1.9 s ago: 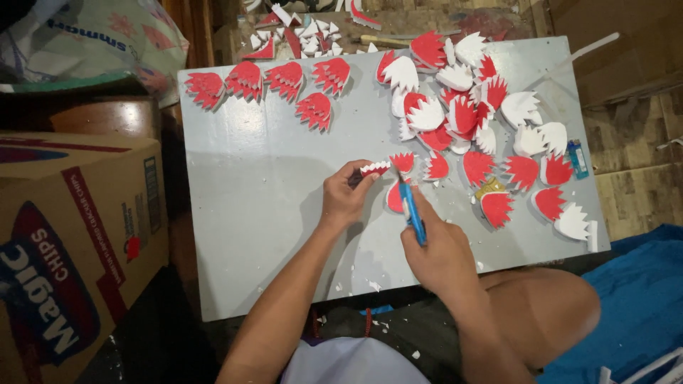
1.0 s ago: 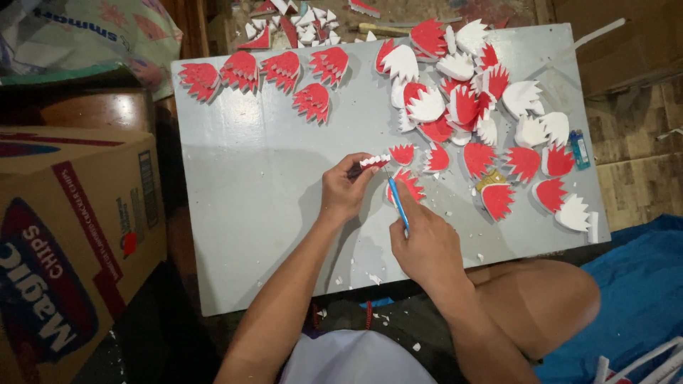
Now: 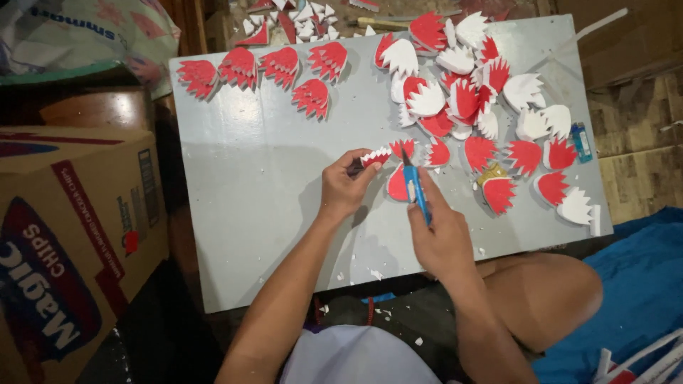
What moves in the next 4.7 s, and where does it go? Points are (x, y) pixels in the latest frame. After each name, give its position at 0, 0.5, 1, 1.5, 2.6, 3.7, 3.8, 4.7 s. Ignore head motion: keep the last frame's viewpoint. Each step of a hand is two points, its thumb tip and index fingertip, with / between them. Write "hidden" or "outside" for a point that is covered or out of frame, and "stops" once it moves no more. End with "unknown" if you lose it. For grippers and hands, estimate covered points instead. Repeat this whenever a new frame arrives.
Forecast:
blue utility knife: (415, 189) (397, 194) (396, 192) (395, 194) (397, 197) (396, 200) (396, 199) (394, 193)
right hand: (414, 213)/(420, 171) (401, 215)/(401, 180) (399, 209)/(400, 176) (398, 214)/(397, 177) (405, 220)/(398, 183) (400, 221)/(399, 186) (400, 220)/(399, 185) (399, 214)/(401, 182)

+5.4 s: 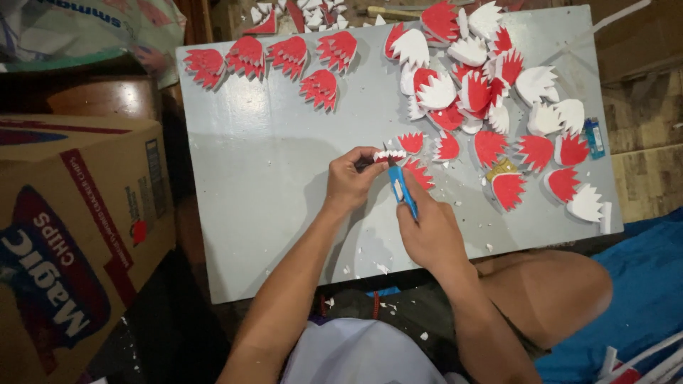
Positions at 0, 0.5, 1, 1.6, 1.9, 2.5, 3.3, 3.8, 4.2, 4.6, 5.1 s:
blue utility knife: (400, 187) (416, 196) (405, 201) (437, 189) (456, 173) (438, 175) (445, 176) (451, 183) (441, 183) (417, 180) (431, 170)
small red and white jagged foam piece: (390, 157) (390, 154) (388, 155) (387, 154) (389, 154) (388, 168) (410, 177) (418, 185) (409, 186) (387, 196) (376, 183)
large red and white jagged foam piece: (417, 176) (417, 176) (417, 176) (417, 176) (417, 176) (417, 176) (401, 194) (399, 192) (389, 192) (380, 202) (376, 187)
left hand: (389, 167)/(382, 157) (390, 165)/(381, 154) (388, 166)/(381, 155) (390, 165)/(378, 151) (390, 165)/(378, 145) (384, 172)/(375, 158) (376, 197)/(389, 171) (385, 208)/(391, 172) (369, 213)/(375, 174) (381, 225)/(387, 183) (380, 199)/(376, 175)
right hand: (405, 207)/(405, 175) (417, 223)/(416, 182) (411, 218)/(405, 182) (433, 213)/(440, 177) (447, 192)/(449, 175) (422, 185)/(427, 178) (423, 183)/(432, 177) (431, 192)/(438, 185) (422, 190)/(430, 185) (404, 201)/(413, 186) (412, 184)/(418, 175)

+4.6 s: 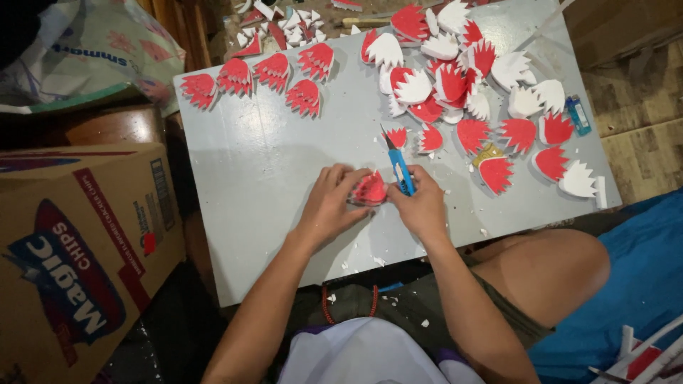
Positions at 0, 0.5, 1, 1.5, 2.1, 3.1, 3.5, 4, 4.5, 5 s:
blue utility knife: (400, 170) (410, 158) (402, 162) (390, 195) (386, 196) (383, 208) (385, 235) (395, 195) (393, 195) (389, 197)
small red and white jagged foam piece: (372, 188) (361, 176) stops
large red and white jagged foam piece: (366, 193) (362, 180) stops
left hand: (368, 215)/(370, 174) (367, 191)/(361, 169) (367, 189)/(360, 167) (369, 192)/(360, 168) (365, 193)/(361, 169) (369, 196)/(359, 171) stops
right hand: (390, 190)/(398, 176) (393, 173)/(399, 164) (388, 184)/(390, 169) (393, 214)/(395, 186) (391, 216)/(392, 187) (388, 232)/(391, 205) (385, 260)/(389, 232) (407, 218)/(399, 190) (406, 216)/(398, 190) (401, 220)/(396, 194)

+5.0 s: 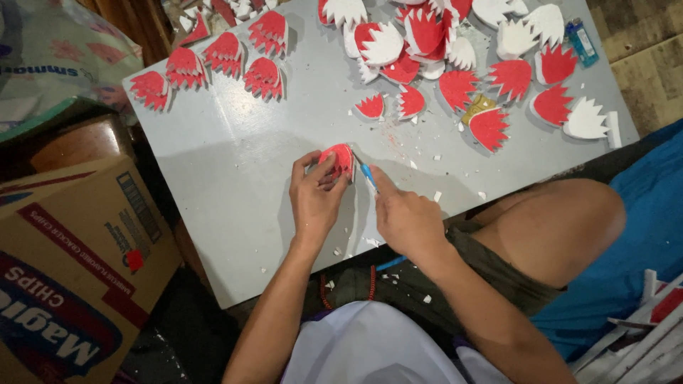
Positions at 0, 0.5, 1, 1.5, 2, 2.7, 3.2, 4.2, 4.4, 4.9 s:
blue utility knife: (368, 176) (385, 250) (391, 155) (371, 134) (388, 166) (380, 174) (370, 182) (393, 145) (383, 142) (379, 145)
small red and white jagged foam piece: (336, 160) (335, 159) (341, 161) (299, 160) (348, 148) (349, 148) (347, 149) (349, 158) (307, 160) (311, 158)
large red and white jagged foam piece: (340, 163) (340, 162) (345, 162) (317, 166) (314, 161) (311, 152) (311, 152) (311, 152) (316, 162) (317, 159)
left hand: (349, 176)/(333, 154) (346, 177)/(334, 157) (354, 176)/(337, 152) (316, 172)/(295, 153) (361, 164)/(352, 147) (351, 161)/(352, 147) (353, 158)/(353, 148) (363, 177)/(344, 150) (322, 170)/(302, 150) (327, 173)/(312, 147)
right hand: (384, 200)/(377, 171) (393, 278)/(390, 236) (391, 170)/(387, 159) (370, 146)/(368, 136) (390, 190)/(390, 150) (388, 190)/(379, 157) (374, 207)/(377, 174) (376, 156)/(388, 139) (371, 155)/(381, 138) (378, 169)/(378, 141)

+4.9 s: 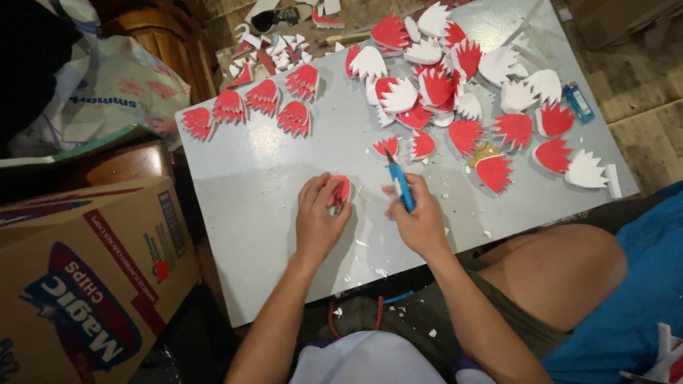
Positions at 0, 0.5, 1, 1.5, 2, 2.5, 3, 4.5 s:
blue utility knife: (400, 183) (396, 178) (397, 176) (392, 176) (393, 176) (405, 187) (390, 214) (384, 203)
small red and white jagged foam piece: (337, 190) (353, 185) (360, 184) stops
large red and white jagged foam piece: (341, 192) (355, 189) (361, 189) stops
left hand: (350, 205)/(340, 180) (354, 204)/(359, 180) (367, 200)/(365, 177) (370, 198)/(365, 177) (369, 197)/(364, 177) (369, 197)/(368, 179) stops
right hand: (397, 204)/(399, 180) (386, 197)/(392, 176) (387, 194)/(391, 174) (385, 194)/(388, 173) (384, 192)/(389, 174) (403, 202)/(409, 176) (390, 227)/(391, 198) (392, 223)/(388, 198)

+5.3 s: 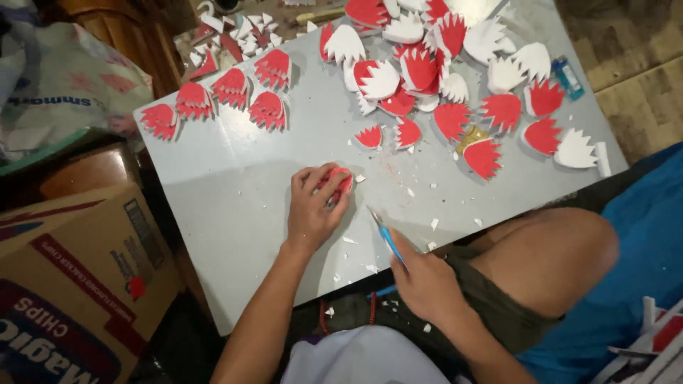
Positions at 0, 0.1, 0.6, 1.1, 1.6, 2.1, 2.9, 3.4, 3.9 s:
blue utility knife: (390, 241) (408, 242) (411, 207) (407, 203) (411, 199) (512, 157) (504, 137) (369, 153) (368, 176)
small red and white jagged foam piece: (338, 181) (339, 181) (310, 110) (305, 97) (303, 98) stops
large red and white jagged foam piece: (341, 185) (342, 184) (315, 112) (310, 99) (306, 101) stops
small red and white jagged foam piece: (407, 133) (407, 133) (407, 133) (407, 133) (407, 133) (407, 133) (401, 137) (325, 182) (322, 183)
large red and white jagged foam piece: (482, 158) (482, 158) (482, 158) (482, 158) (482, 158) (482, 158) (466, 160) (361, 195) (319, 194)
left hand: (346, 193)/(347, 173) (349, 197)/(348, 174) (329, 118)/(319, 97) (319, 104)/(309, 91) (326, 104)/(306, 75) (421, 254)/(407, 257) (404, 154)/(401, 136) (329, 197)/(317, 172) (320, 200)/(310, 179)
right hand: (396, 265)/(395, 233) (412, 264)/(410, 233) (411, 226)/(410, 202) (407, 222)/(404, 199) (406, 217)/(407, 196) (486, 178)/(492, 161) (477, 167)/(494, 152) (372, 192)/(374, 172) (349, 205)/(359, 197)

